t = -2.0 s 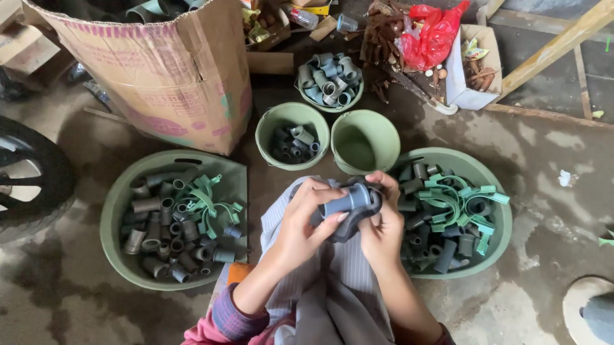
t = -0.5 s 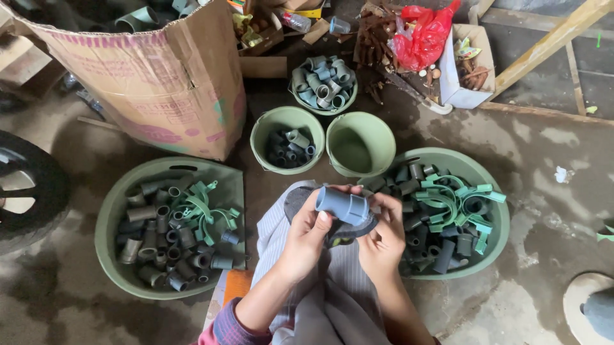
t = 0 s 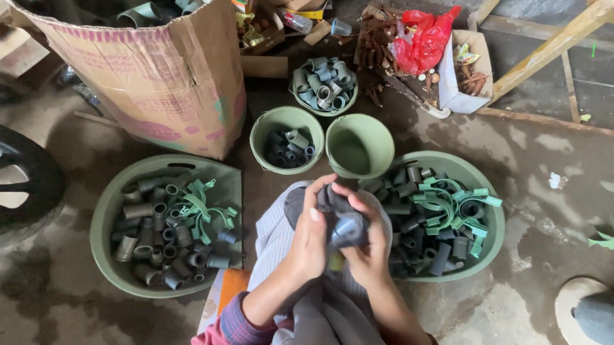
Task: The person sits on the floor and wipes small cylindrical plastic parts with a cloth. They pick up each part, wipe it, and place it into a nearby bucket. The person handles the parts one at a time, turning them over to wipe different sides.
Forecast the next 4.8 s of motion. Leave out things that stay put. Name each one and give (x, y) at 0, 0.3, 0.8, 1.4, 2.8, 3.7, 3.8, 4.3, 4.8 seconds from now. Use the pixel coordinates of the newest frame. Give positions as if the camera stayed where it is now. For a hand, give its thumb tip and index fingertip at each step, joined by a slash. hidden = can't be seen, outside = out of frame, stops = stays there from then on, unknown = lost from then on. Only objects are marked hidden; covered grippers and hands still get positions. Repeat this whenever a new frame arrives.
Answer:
blue-gray straight pipe fitting: (345, 228) (347, 230) (347, 215) (337, 203) (315, 209) (327, 227) (327, 232) (318, 203) (329, 213)
dark gray and lime green cloth: (331, 206) (353, 220) (357, 210) (352, 200) (317, 227) (331, 212) (330, 214) (321, 226) (336, 222)
left hand: (313, 212)/(335, 178) (326, 220)/(329, 189) (331, 212)/(322, 178) (336, 215)/(342, 197) (319, 208)/(326, 176) (310, 210)/(340, 190) (307, 213)/(341, 176) (293, 192)/(323, 187) (303, 205)/(322, 177)
right hand: (340, 231)/(349, 202) (366, 217)/(346, 220) (362, 219)/(355, 216) (353, 220)/(357, 209) (329, 239)/(318, 220) (351, 231)/(336, 217) (347, 233)/(336, 216) (333, 245)/(320, 222) (345, 227)/(354, 197)

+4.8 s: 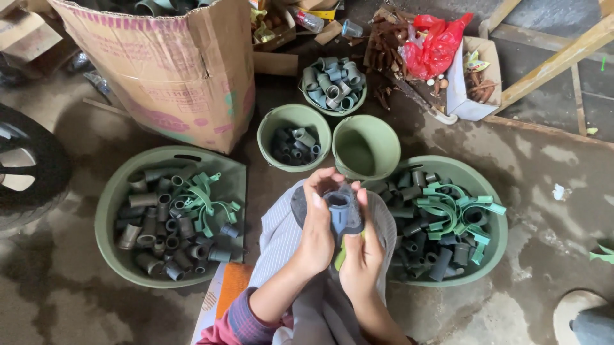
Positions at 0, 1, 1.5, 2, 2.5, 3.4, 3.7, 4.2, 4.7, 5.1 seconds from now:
blue-gray straight pipe fitting: (339, 211) (331, 206) (325, 214) (332, 226) (342, 224) (336, 220) (341, 226) (318, 184) (311, 113) (300, 113)
dark gray and lime green cloth: (345, 220) (339, 231) (333, 231) (348, 230) (355, 228) (337, 208) (349, 220) (345, 218) (323, 183) (311, 156)
left hand: (315, 201)/(334, 174) (300, 179)/(325, 184) (313, 197)/(352, 167) (313, 213)/(337, 166) (349, 255)/(354, 173) (335, 247)/(323, 159) (334, 239)/(333, 163) (316, 189)/(317, 163) (301, 120)/(292, 106) (296, 117)/(288, 117)
right hand: (354, 226)/(364, 196) (346, 227)/(350, 200) (338, 232)/(337, 213) (347, 228)/(346, 207) (348, 236)/(361, 208) (345, 216)/(330, 210) (368, 208)/(339, 221) (374, 177)/(354, 170) (317, 113)/(322, 116) (305, 109)/(308, 118)

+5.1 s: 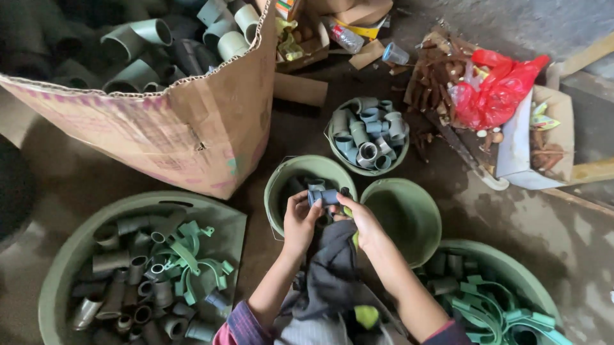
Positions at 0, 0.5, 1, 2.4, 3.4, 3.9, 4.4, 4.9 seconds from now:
blue-gray straight pipe fitting: (324, 197) (312, 198) hidden hidden hidden hidden hidden hidden
dark gray and lime green cloth: (333, 268) (323, 228) (317, 238) (199, 252) outside outside outside outside
gray-green T-shaped pipe fitting: hidden hidden hidden (132, 239) outside outside outside outside
left hand: (318, 202)/(308, 195) (308, 208)/(299, 198) (297, 218)/(296, 203) (129, 255)/(126, 258) outside outside outside outside
right hand: (333, 197)/(335, 207) (321, 194)/(317, 199) (307, 204)/(299, 204) (182, 213)/(182, 223) outside outside outside outside

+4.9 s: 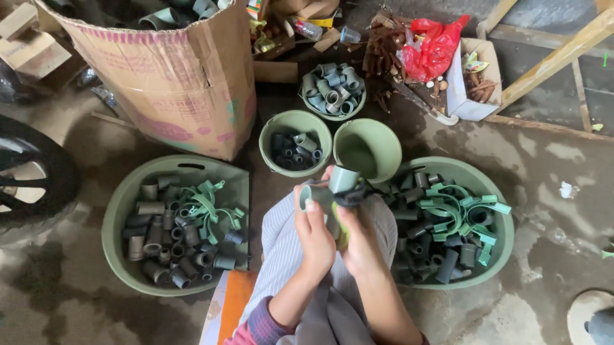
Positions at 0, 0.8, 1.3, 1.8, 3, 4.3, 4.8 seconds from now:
dark gray and lime green cloth: (347, 203) (360, 204) (369, 213) (351, 206) (336, 215) (337, 234) (360, 206)
gray-green T-shaped pipe fitting: (326, 192) (339, 193) (359, 196) (341, 187) (337, 184) (325, 208) (308, 198)
left hand: (308, 197)/(330, 190) (319, 196)/(312, 168) (334, 198)/(336, 177) (309, 189)/(317, 162) (331, 197)/(331, 161) (329, 218)/(306, 172) (287, 187)/(294, 159)
right hand: (338, 203)/(348, 174) (371, 188)/(357, 168) (359, 204)/(372, 185) (333, 209)/(374, 165) (327, 202)/(363, 158) (340, 202)/(340, 161) (391, 204)/(402, 178)

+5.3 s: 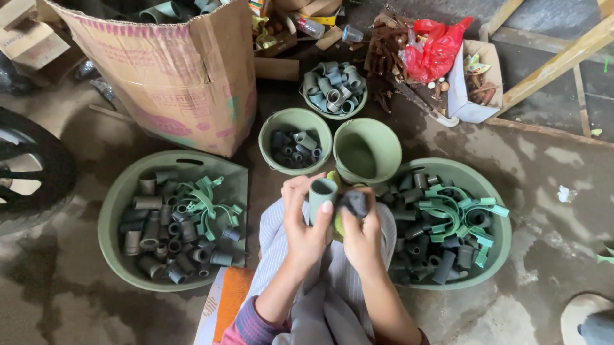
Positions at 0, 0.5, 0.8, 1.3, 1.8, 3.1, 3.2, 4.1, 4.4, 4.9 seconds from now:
dark gray and lime green cloth: (349, 204) (344, 210) (347, 214) (353, 211) (350, 222) (347, 233) (347, 229) (367, 227) (371, 222) (339, 215)
gray-green T-shaped pipe fitting: (322, 199) (319, 202) (327, 204) (326, 202) (329, 200) (333, 210) (330, 207) (337, 216) (339, 220) (318, 207)
left hand: (331, 202)/(323, 177) (315, 185)/(323, 176) (325, 184)/(334, 180) (329, 201)/(330, 178) (330, 199)/(334, 175) (328, 192)/(338, 188) (323, 191)/(332, 186) (327, 201)/(335, 191) (324, 188)/(339, 197) (289, 182)/(310, 182)
right hand: (342, 204)/(348, 189) (338, 217)/(356, 190) (333, 223)/(349, 198) (345, 201)/(350, 204) (331, 218)/(349, 208) (330, 234)/(346, 215) (330, 229)/(344, 215) (371, 217)/(356, 210) (390, 229)/(378, 213) (337, 221)/(346, 208)

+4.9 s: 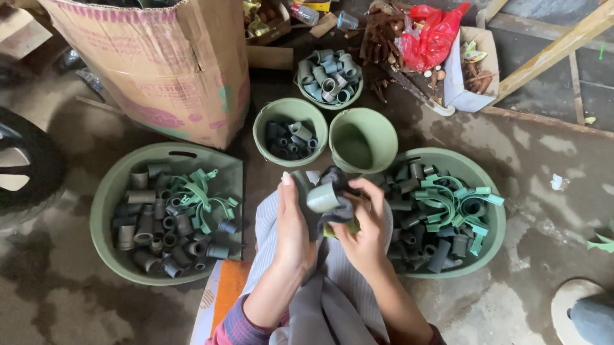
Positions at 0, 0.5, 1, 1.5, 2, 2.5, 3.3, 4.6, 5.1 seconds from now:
dark gray and lime green cloth: (336, 206) (348, 186) (343, 220) (351, 208) (362, 197) (365, 202) (368, 211) (359, 199) (363, 230)
gray-green T-shaped pipe fitting: (315, 198) (347, 211) (326, 198) (332, 189) (344, 188) (344, 191) (346, 202) (351, 234) (343, 194)
left hand: (285, 173)/(306, 173) (362, 225)/(341, 190) (313, 168)/(321, 164) (325, 173)/(321, 152) (306, 190)/(332, 160) (347, 183)/(347, 172) (343, 211)/(366, 227) (356, 268)/(349, 213) (329, 172)/(338, 196)
right hand: (334, 213)/(343, 199) (357, 188)/(341, 193) (331, 210)/(352, 207) (336, 197)/(340, 191) (371, 178)/(378, 164) (353, 191)/(360, 189) (362, 206)/(364, 193) (355, 207)/(350, 200) (364, 203)/(368, 223)

